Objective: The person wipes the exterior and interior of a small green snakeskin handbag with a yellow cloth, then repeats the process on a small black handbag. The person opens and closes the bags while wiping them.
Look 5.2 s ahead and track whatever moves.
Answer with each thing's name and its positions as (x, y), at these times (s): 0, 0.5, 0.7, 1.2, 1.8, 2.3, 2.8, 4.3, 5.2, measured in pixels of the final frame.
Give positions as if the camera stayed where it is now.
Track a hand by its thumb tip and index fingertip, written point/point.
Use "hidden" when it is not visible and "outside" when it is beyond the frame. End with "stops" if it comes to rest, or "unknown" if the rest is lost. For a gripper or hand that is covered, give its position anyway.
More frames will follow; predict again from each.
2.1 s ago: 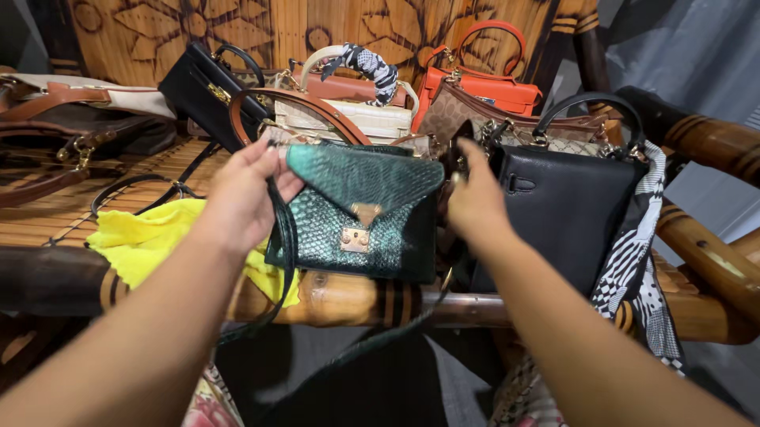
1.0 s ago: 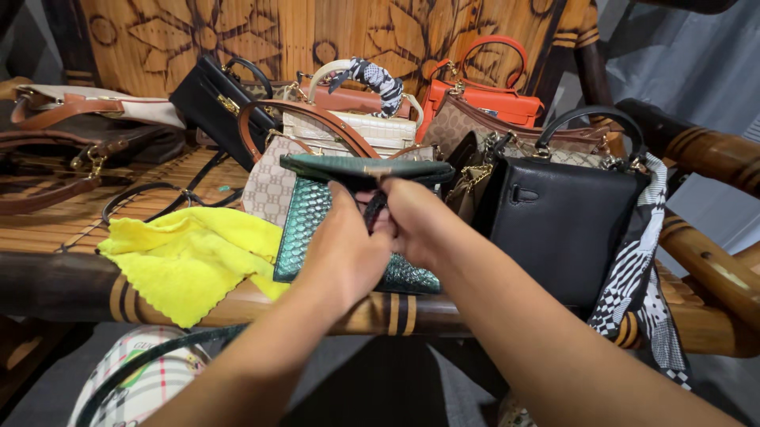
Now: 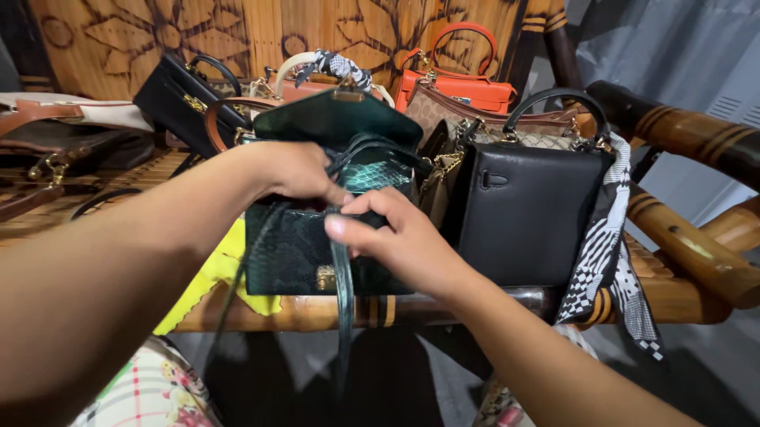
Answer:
green snakeskin handbag: (327, 228) (311, 223) (348, 217) (339, 229) (327, 227) (328, 218) (324, 220) (331, 219) (324, 227)
left hand: (341, 201)/(327, 202) (316, 208)/(302, 199) (316, 212)/(302, 202) (319, 218)/(305, 213) (346, 198)/(336, 215) (328, 167)/(313, 167) (277, 94)/(299, 119) (273, 122)/(298, 139) (316, 189)/(313, 183)
right hand: (337, 227)/(342, 223) (267, 318)/(304, 159) (194, 329)/(231, 151) (285, 218)/(276, 189) (376, 162)/(365, 185) (379, 166)/(370, 165) (376, 185)/(360, 174) (374, 174)/(355, 174) (369, 196)/(360, 189)

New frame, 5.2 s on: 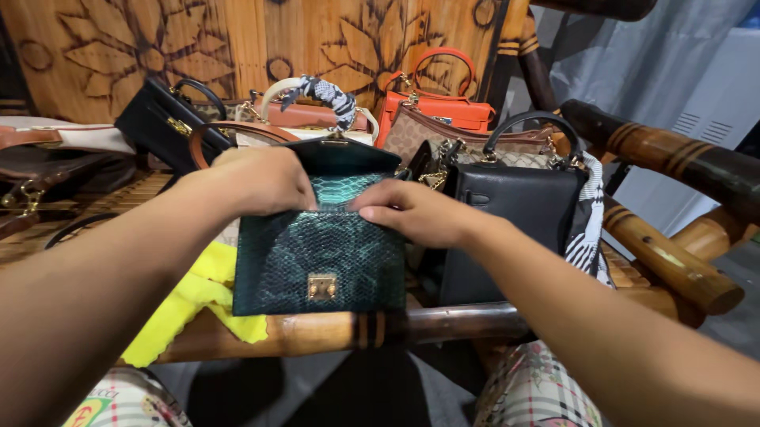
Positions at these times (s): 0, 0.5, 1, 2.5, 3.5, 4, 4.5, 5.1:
green snakeskin handbag: (321, 247) (325, 250) (324, 257) (338, 237) (308, 219) (297, 214) (307, 212) (320, 216)
left hand: (312, 209)/(309, 203) (309, 227)/(287, 206) (356, 247)/(336, 215) (337, 270)/(351, 227) (271, 236)/(278, 214) (274, 243)/(279, 213) (274, 243)/(277, 216) (289, 217)/(295, 199)
right hand: (365, 215)/(355, 209) (362, 232)/(366, 218) (357, 236)/(375, 197) (369, 242)/(371, 238) (340, 211)/(359, 201) (332, 204)/(367, 205) (340, 188)/(353, 194) (327, 222)/(403, 234)

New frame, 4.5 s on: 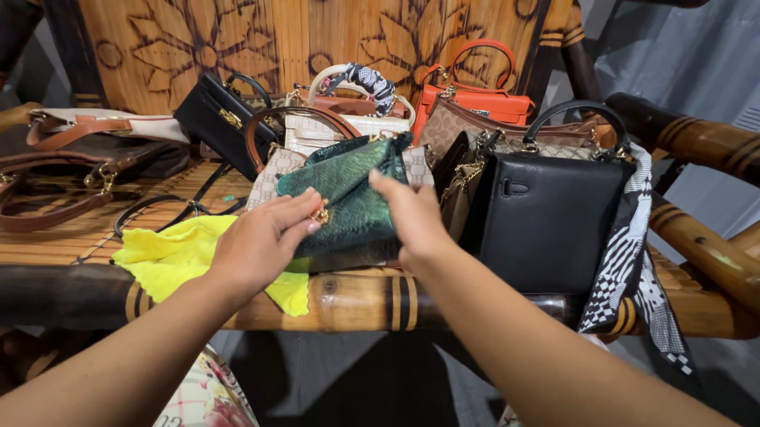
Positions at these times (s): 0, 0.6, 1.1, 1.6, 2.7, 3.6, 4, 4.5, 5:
green snakeskin handbag: (342, 196) (356, 201) (351, 181) (362, 143) (336, 208) (358, 193) (360, 198) (328, 178) (11, 64)
left hand: (310, 224)/(313, 199) (325, 200)/(330, 183) (322, 166)/(323, 154) (323, 156)/(318, 130) (341, 206)/(319, 201) (358, 213)/(259, 196) (345, 205)/(258, 194) (289, 174)/(273, 156) (46, 119)/outside
right hand: (375, 172)/(387, 180) (362, 204)/(435, 220) (376, 169)/(439, 181) (379, 154)/(452, 141) (384, 217)/(412, 199) (352, 217)/(377, 217) (359, 223)/(387, 213) (383, 190)/(399, 184) (252, 50)/(266, 37)

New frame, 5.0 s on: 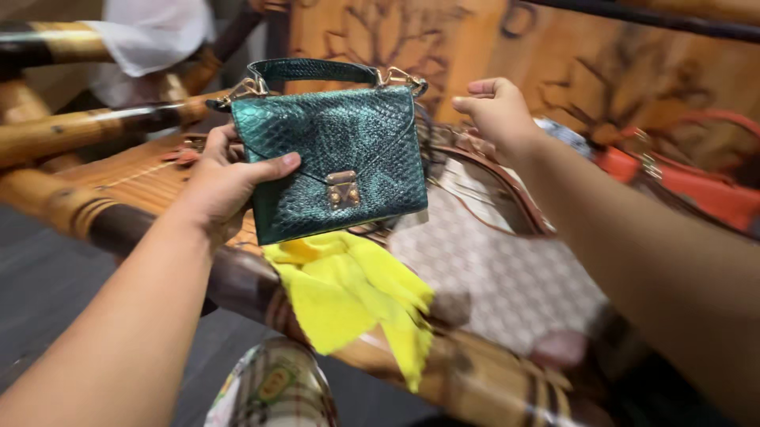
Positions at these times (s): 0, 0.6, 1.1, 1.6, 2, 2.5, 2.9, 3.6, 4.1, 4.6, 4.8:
green snakeskin handbag: (332, 163) (315, 116) (280, 22) (361, 82) (380, 134) (527, 227) stops
small black handbag with gold clasp: (425, 166) (412, 155) (374, 139) (305, 212) (319, 214) (371, 195) (573, 178) (668, 386) (629, 360) (623, 357) (654, 350)
yellow cloth: (354, 294) (354, 294) (354, 294) (354, 294) (354, 294) (354, 294) (354, 294) (441, 273) (534, 279) (495, 290) (541, 330)
left hand: (294, 163)/(262, 131) (293, 159)/(258, 129) (254, 65)/(209, 35) (354, 108)/(337, 73) (351, 152)/(332, 147) (401, 126)/(396, 133) (357, 210)/(346, 211) (433, 246)/(451, 246) (591, 346)/(570, 279) (545, 337)/(539, 289) (619, 316)/(585, 298)
right hand: (459, 107)/(474, 94) (420, 136)/(427, 136) (384, 137)/(386, 139) (329, 251)/(326, 234) (336, 273)/(350, 265) (402, 212)/(400, 208) (691, 118)/(657, 128) (699, 320)/(712, 319) (614, 342)/(654, 311) (642, 339)/(652, 327) (639, 342)/(655, 326)

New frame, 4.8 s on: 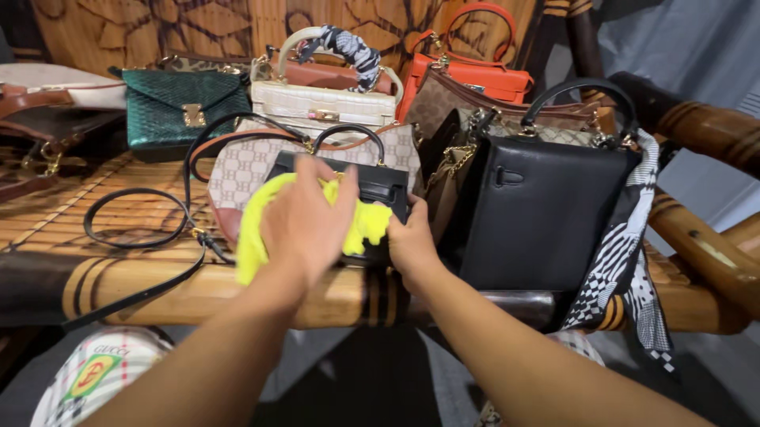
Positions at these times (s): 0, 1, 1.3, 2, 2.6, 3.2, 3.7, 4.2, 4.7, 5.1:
small black handbag with gold clasp: (362, 202) (354, 212) (350, 213) (348, 226) (347, 217) (341, 222) (349, 221) (356, 215) (302, 190) (327, 186)
yellow cloth: (303, 219) (284, 196) (293, 208) (301, 217) (297, 223) (253, 237) (248, 237) (253, 215) (354, 190) (331, 253)
left hand: (346, 187)/(329, 182) (342, 189)/(341, 175) (333, 187)/(329, 167) (319, 184)/(319, 169) (317, 192)/(307, 174) (264, 207)/(268, 189) (284, 192)/(278, 177) (260, 179)/(226, 142) (401, 203)/(373, 160) (362, 290)/(345, 243)
right hand: (383, 207)/(402, 193) (382, 204)/(399, 193) (376, 205)/(403, 182) (331, 189)/(347, 189) (376, 158)/(382, 154) (381, 213)/(382, 174) (403, 152)/(420, 164) (420, 152)/(402, 182) (402, 145)/(371, 149) (415, 155)/(400, 178)

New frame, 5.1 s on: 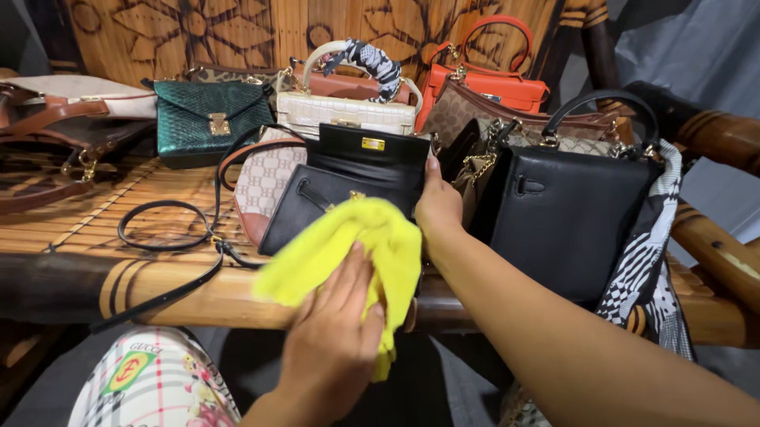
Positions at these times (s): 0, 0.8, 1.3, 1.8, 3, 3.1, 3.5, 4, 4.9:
small black handbag with gold clasp: (344, 190) (356, 235) (357, 201) (348, 208) (376, 201) (380, 198) (379, 231) (390, 208) (353, 179)
yellow cloth: (350, 255) (270, 211) (280, 98) (291, 123) (312, 219) (349, 244) (280, 208) (304, 169) (226, 190)
left hand: (381, 291)/(364, 245) (310, 223)/(295, 189) (343, 94)/(345, 95) (335, 124)/(323, 117) (359, 264)/(343, 248) (401, 292)/(386, 269) (281, 189)/(279, 180) (312, 149)/(311, 144) (258, 140)/(278, 148)
right hand: (432, 161)/(415, 184) (375, 195)/(379, 156) (403, 97)/(390, 126) (413, 101)/(390, 121) (440, 174)/(417, 200) (447, 176)/(422, 203) (461, 181)/(420, 193) (469, 156)/(414, 162) (436, 147)/(409, 149)

